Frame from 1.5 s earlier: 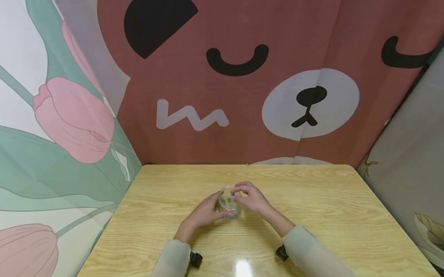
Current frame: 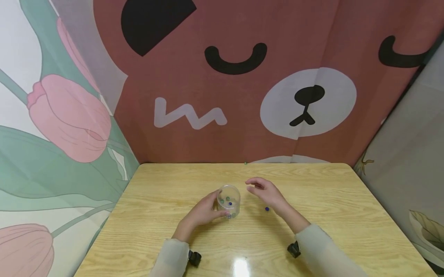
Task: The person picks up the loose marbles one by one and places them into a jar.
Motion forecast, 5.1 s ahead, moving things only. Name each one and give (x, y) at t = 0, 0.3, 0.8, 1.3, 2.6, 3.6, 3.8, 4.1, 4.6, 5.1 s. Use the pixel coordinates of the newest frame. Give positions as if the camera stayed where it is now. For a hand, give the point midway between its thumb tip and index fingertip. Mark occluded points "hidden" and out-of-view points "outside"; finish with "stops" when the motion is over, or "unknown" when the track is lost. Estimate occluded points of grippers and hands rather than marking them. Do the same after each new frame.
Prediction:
blue glass marble: (267, 209) (267, 209) (267, 209) (267, 209) (267, 209) (264, 202) (262, 195) (251, 189) (233, 191) hidden
right hand: (248, 186) (252, 187) (257, 190) (264, 197) (266, 210) (265, 205) (262, 196) (251, 191) (233, 192) (239, 179)

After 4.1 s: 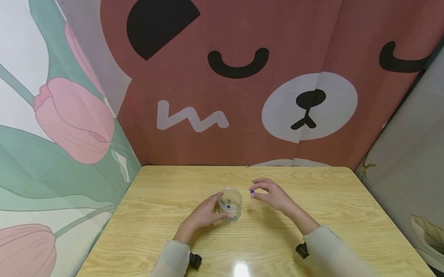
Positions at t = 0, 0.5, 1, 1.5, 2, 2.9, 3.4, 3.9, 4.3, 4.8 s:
blue glass marble: (253, 192) (235, 193) hidden hidden hidden hidden hidden hidden hidden hidden
right hand: (252, 194) (234, 194) (240, 182) (248, 169) stops

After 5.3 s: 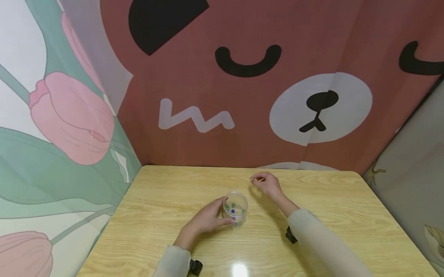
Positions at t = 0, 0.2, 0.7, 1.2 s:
clear green marble: (252, 179) (252, 182) (254, 187) (255, 194)
right hand: (254, 181) (253, 183) (255, 188) (256, 195)

